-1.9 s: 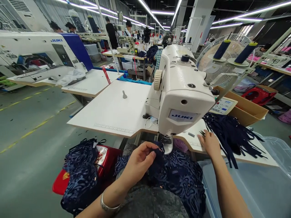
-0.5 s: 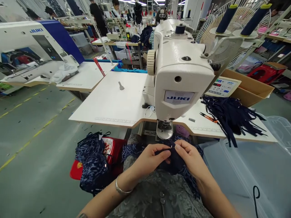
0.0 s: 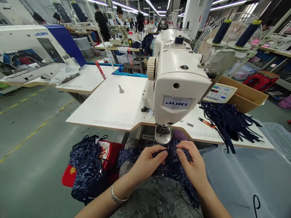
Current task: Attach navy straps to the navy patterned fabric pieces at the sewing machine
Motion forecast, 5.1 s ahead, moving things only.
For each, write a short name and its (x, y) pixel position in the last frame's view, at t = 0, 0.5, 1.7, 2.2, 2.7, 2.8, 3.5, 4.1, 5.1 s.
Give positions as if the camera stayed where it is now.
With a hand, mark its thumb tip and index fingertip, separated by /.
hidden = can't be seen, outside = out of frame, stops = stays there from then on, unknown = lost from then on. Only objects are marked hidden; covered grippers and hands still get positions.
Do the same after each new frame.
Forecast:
navy patterned fabric piece: (174, 165) (183, 165) (170, 166) (170, 166) (171, 165) (171, 165) (173, 165) (171, 165) (176, 171)
orange thread snips: (207, 124) (207, 124) (179, 151) (180, 152) (188, 150) (186, 154) (192, 147) (184, 152) (207, 121)
left hand: (169, 152)/(172, 156) (165, 150)/(165, 156) (169, 146)/(173, 146) (169, 146)/(173, 146) (170, 148)/(172, 150) (170, 148)/(172, 150) (169, 146)/(171, 150) (168, 147)/(171, 148) (171, 157)/(175, 156)
right hand: (179, 150)/(176, 150) (193, 134)/(192, 134) (172, 150)/(171, 147) (172, 150)/(170, 146) (176, 147)/(178, 142) (177, 147)/(175, 142) (184, 142)/(181, 145) (178, 148)/(176, 145) (177, 156)/(164, 147)

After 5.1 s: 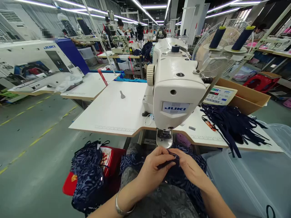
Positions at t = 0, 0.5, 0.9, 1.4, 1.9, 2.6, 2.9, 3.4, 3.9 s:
navy strap with metal slider: (175, 158) (176, 152) (176, 152) (183, 161) (183, 164) (170, 157) (172, 158) (171, 156) (179, 158)
left hand: (173, 163)/(177, 161) (173, 160)/(176, 158) (168, 159)/(173, 157) (168, 161)/(172, 156) (166, 163)/(172, 158) (164, 164)/(169, 159) (165, 165)/(170, 160) (165, 164)/(170, 160) (162, 159)/(168, 155)
right hand: (179, 161)/(166, 152) (176, 157)/(173, 156) (175, 159)/(174, 159) (179, 161)/(177, 165) (184, 160)/(181, 159) (181, 168)/(172, 160) (178, 163)/(173, 164) (179, 163)/(171, 157) (190, 152)/(189, 154)

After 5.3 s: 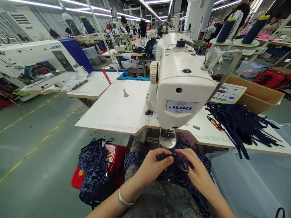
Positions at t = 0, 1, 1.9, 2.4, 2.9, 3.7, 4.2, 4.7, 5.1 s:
navy patterned fabric piece: (177, 174) (180, 176) (179, 177) (183, 177) (183, 176) (181, 176) (181, 175) (181, 177) (182, 177)
navy strap with metal slider: (181, 162) (179, 156) (187, 156) (182, 154) (178, 150) (177, 145) (181, 146) (187, 152) (184, 154)
left hand: (174, 158)/(173, 157) (179, 160)/(179, 160) (172, 161)/(177, 155) (179, 166)/(180, 166) (179, 162)/(179, 162) (177, 161)/(178, 160) (175, 162)/(174, 162) (174, 161)/(176, 165) (173, 161)/(175, 167)
right hand: (179, 162)/(175, 154) (179, 160)/(174, 158) (180, 160)/(181, 162) (182, 152)/(181, 156) (178, 149)/(179, 154) (176, 152)/(177, 157) (180, 151)/(179, 154) (179, 160)/(180, 160) (178, 159)/(177, 160)

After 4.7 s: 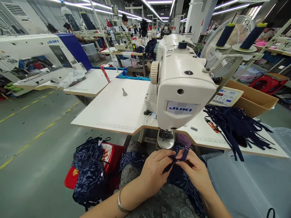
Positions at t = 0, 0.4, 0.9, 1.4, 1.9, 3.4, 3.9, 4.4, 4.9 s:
navy patterned fabric piece: (178, 178) (179, 178) (183, 179) (182, 179) (179, 178) (181, 179) (183, 179) (182, 178) (170, 166)
navy strap with metal slider: (185, 153) (182, 154) (177, 152) (175, 148) (172, 148) (176, 152) (178, 155) (179, 154) (172, 139)
left hand: (172, 162)/(174, 166) (171, 161)/(172, 167) (177, 166)/(175, 166) (180, 164)/(174, 164) (175, 164)/(172, 167) (177, 167)/(178, 168) (181, 168)/(183, 171) (180, 164)/(179, 171) (161, 144)/(159, 134)
right hand: (177, 160)/(177, 161) (176, 160)/(175, 161) (177, 155)/(179, 162) (176, 149)/(177, 156) (174, 151)/(174, 157) (177, 160)/(175, 159) (179, 148)/(181, 158) (177, 161)/(184, 168) (171, 143)/(178, 152)

